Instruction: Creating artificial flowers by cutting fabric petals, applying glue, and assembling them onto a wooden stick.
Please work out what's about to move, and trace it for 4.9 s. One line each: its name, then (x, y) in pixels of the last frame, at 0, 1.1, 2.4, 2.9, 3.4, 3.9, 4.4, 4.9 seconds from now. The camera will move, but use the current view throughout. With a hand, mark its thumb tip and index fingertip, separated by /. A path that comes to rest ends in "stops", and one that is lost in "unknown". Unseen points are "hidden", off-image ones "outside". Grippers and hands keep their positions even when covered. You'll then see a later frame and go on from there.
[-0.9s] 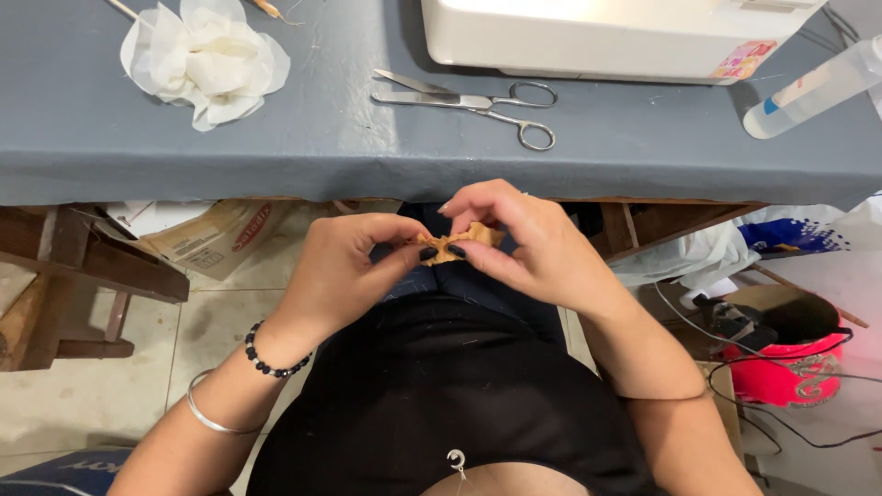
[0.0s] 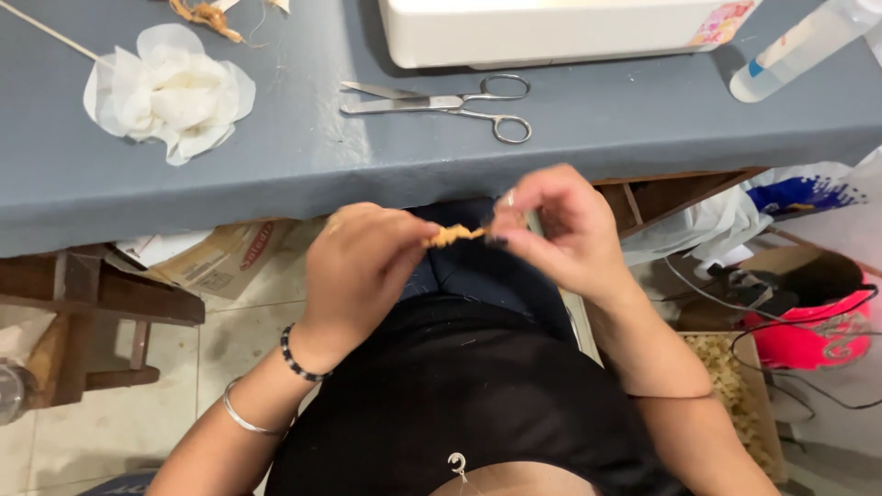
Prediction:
tan fabric petal: (455, 236) (471, 259) (472, 255) (482, 245) (534, 231) (552, 242) (634, 144) (618, 147)
left hand: (430, 238)/(434, 238) (454, 275)/(447, 244) (459, 266)/(459, 240) (473, 257)/(475, 232) (528, 233)/(529, 225) (521, 257)/(532, 255) (602, 155)/(597, 154) (608, 145)/(578, 158)
right hand: (493, 236)/(506, 212) (489, 236)/(497, 214) (490, 248)/(496, 239) (503, 248)/(508, 230) (553, 217)/(552, 205) (536, 234)/(540, 222) (655, 122)/(646, 130) (636, 115)/(643, 132)

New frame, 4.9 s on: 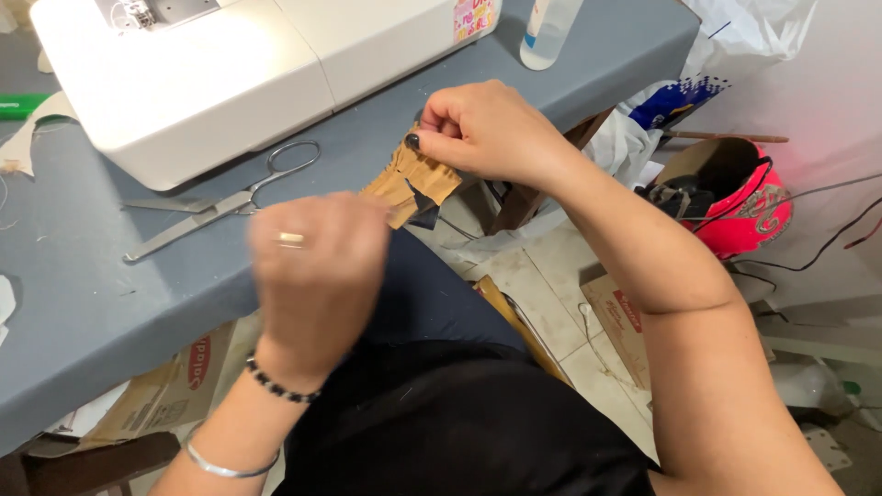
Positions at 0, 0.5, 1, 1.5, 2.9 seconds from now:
tan fabric petal: (411, 183) (400, 168) (391, 172) (388, 175) (384, 178)
clear plastic glue bottle: (549, 30) (549, 30) (550, 2) (523, 24) hidden
left hand: (385, 196)/(364, 220) (426, 210)/(415, 174) (404, 196)/(413, 180) (394, 216)/(411, 179) (399, 214)/(405, 183)
right hand: (424, 140)/(441, 151) (436, 149)/(437, 147) (526, 11)/outside (553, 45)/outside unknown

